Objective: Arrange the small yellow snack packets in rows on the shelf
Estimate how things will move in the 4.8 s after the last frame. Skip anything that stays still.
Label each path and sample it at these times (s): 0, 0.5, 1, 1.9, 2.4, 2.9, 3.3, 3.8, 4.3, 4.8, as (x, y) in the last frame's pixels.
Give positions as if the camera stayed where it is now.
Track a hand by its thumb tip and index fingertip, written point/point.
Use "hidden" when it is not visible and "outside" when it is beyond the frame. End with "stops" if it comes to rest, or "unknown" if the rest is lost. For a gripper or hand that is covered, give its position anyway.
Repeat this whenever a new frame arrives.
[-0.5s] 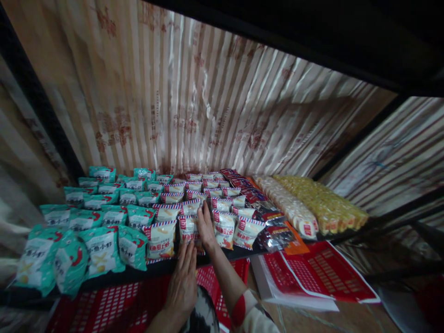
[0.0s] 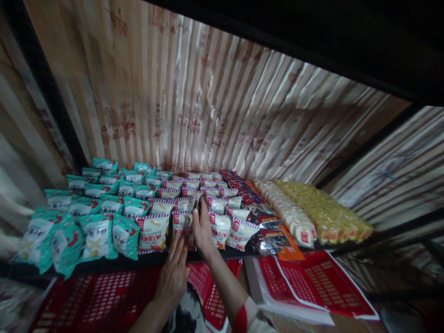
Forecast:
pale yellow snack packet with striped edges: (220, 230) (223, 230) (217, 229) (211, 226) (208, 227) stops
left hand: (181, 264)/(190, 243) (199, 276)/(206, 258) (207, 273)/(216, 255) (201, 273)/(207, 251) (200, 272)/(206, 249) (200, 272)/(208, 249) (197, 268)/(199, 252) (192, 265)/(195, 249) (167, 283)/(175, 261) (126, 265)/(135, 242)
right hand: (196, 213)/(202, 201) (205, 217)/(200, 208) (225, 251)/(226, 236) (216, 228)/(226, 217) (212, 224)/(223, 212) (213, 218)/(222, 208) (212, 225)/(219, 209) (213, 234)/(219, 219) (196, 259)/(189, 244) (154, 255)/(144, 241)

